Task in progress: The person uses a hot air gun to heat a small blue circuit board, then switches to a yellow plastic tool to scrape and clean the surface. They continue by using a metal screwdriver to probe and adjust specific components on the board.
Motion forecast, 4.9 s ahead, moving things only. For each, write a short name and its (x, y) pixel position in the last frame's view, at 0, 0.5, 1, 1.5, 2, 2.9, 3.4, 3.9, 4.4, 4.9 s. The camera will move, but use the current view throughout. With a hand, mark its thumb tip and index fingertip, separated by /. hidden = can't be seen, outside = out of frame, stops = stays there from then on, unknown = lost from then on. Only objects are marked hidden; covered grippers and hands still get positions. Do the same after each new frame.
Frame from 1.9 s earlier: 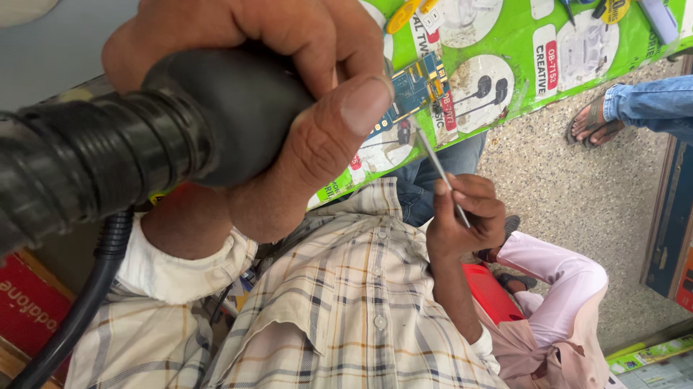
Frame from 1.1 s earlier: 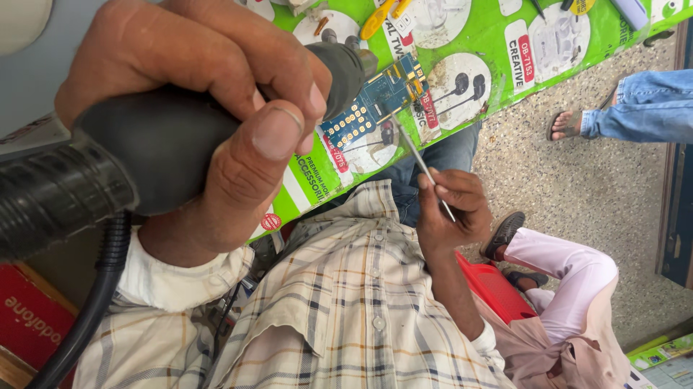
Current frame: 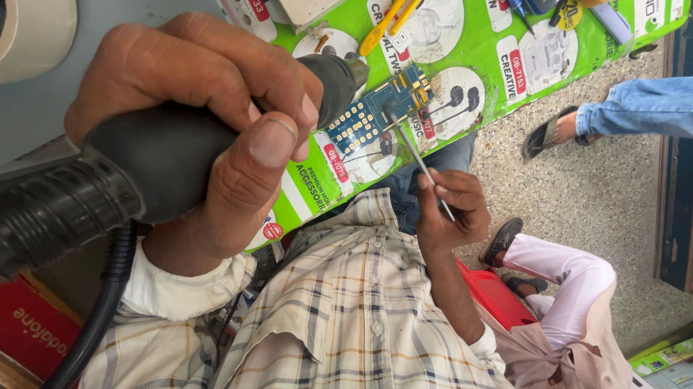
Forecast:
black hot air gun: (182, 151) (261, 143) (273, 135) (272, 135) (272, 134) (274, 133) (278, 145) stops
metal tweezers: (422, 166) (420, 165) (421, 165) (427, 165) (421, 166) (426, 165) (439, 164) (434, 164) stops
left hand: (286, 130)/(240, 115) (364, 121)/(321, 117) (371, 114)/(330, 110) (372, 116)/(323, 116) (373, 116)/(323, 116) (376, 117)/(326, 117) (370, 134)/(329, 129) (362, 129)/(330, 115) stops
right hand: (425, 176)/(440, 192) (423, 176)/(441, 193) (423, 175)/(441, 192) (429, 173)/(446, 190) (426, 178)/(443, 195) (430, 176)/(447, 194) (441, 175)/(459, 193) (437, 177)/(454, 193) stops

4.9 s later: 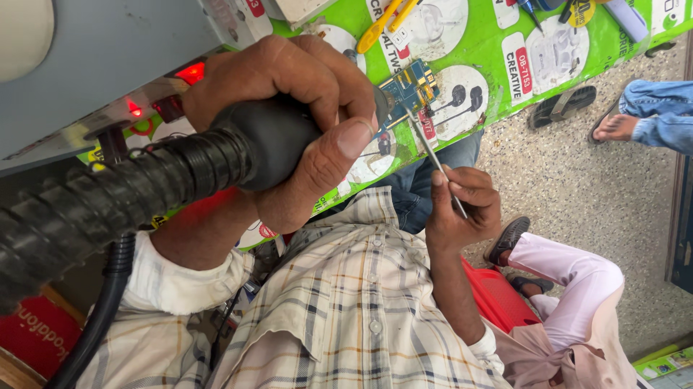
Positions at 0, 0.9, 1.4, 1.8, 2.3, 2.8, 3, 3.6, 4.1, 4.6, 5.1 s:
black hot air gun: (271, 138) (263, 138) (259, 138) (265, 129) (260, 135) (250, 132) (246, 131) (253, 134) (256, 140) stops
left hand: (362, 123)/(328, 114) (356, 120)/(321, 110) (354, 117)/(319, 107) (362, 115)/(318, 112) (357, 117)/(314, 110) (353, 113)/(305, 109) (354, 115)/(306, 111) (354, 112)/(311, 107) (353, 119)/(314, 111) stops

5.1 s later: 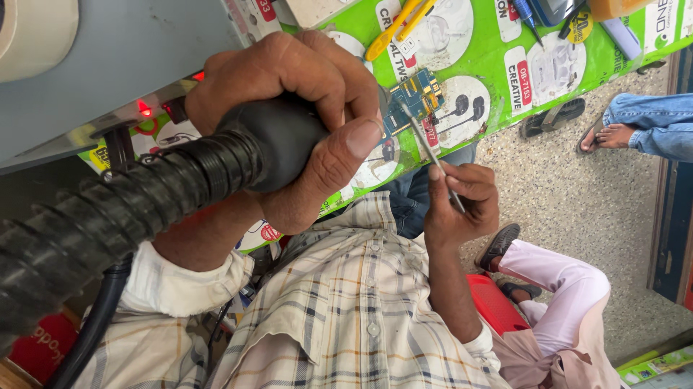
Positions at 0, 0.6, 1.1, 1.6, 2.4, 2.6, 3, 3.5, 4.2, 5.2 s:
black hot air gun: (276, 140) (274, 135) (277, 131) (271, 134) (276, 134) (277, 133) (282, 127) stops

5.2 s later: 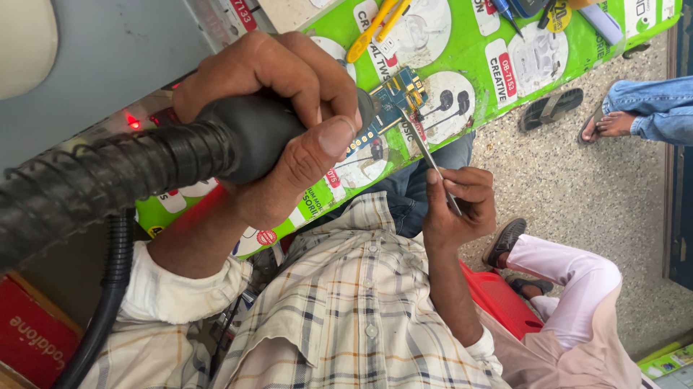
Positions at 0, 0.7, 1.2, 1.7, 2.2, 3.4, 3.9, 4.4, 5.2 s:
black hot air gun: (254, 135) (256, 137) (256, 134) (254, 134) (252, 134) (245, 140) (245, 139) (247, 136) (234, 153)
metal tweezers: (431, 161) (438, 164) (439, 166) (437, 166) (431, 165) (423, 162) (420, 163) (418, 167) (440, 158)
left hand: (346, 122)/(309, 115) (347, 126)/(313, 117) (348, 125)/(312, 118) (348, 120)/(308, 116) (350, 120)/(307, 119) (341, 117)/(304, 111) (345, 120)/(305, 116) (347, 118)/(300, 120) (337, 142)/(292, 133)
right hand: (432, 171)/(449, 187) (439, 175)/(457, 191) (441, 179)/(458, 197) (439, 176)/(456, 194) (432, 176)/(450, 191) (425, 172)/(441, 188) (423, 172)/(438, 189) (421, 177)/(437, 194) (443, 170)/(458, 188)

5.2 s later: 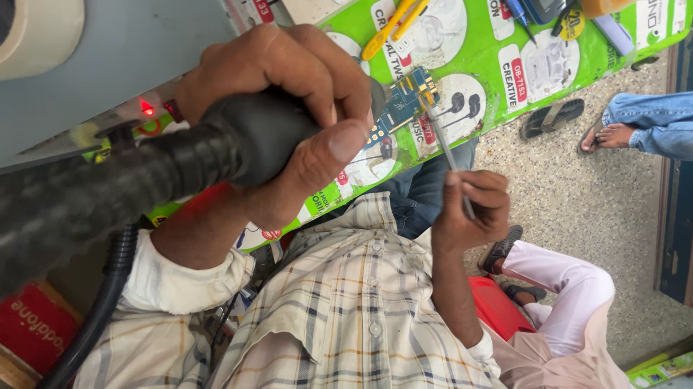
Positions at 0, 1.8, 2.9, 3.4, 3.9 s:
black hot air gun: (260, 136) hidden outside outside outside
metal tweezers: (448, 159) (447, 246) stops
left hand: (364, 132)/(318, 121) outside (95, 229)/(18, 247) (318, 250)/(285, 249) (314, 245)/(306, 238)
right hand: (451, 171)/(465, 190) (170, 154)/(192, 138) (70, 316)/(56, 216) (49, 240)/(88, 169) (51, 260)/(112, 217)

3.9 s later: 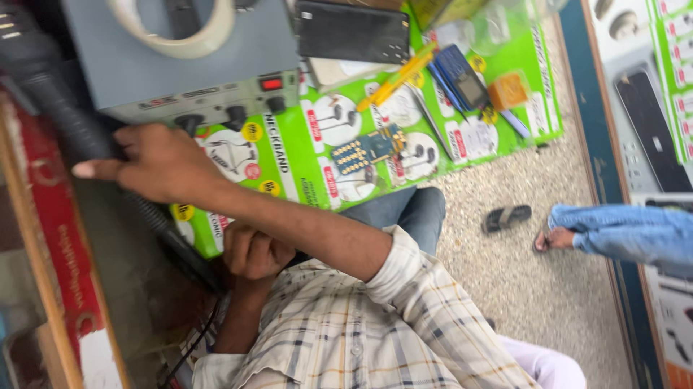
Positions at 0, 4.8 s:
black hot air gun: (54, 97) (153, 157)
yellow plastic brush: (394, 79) (549, 178)
left hand: (277, 224)/(271, 221) (400, 81)/(398, 73)
right hand: (79, 172)/(126, 172) (538, 193)/(549, 180)

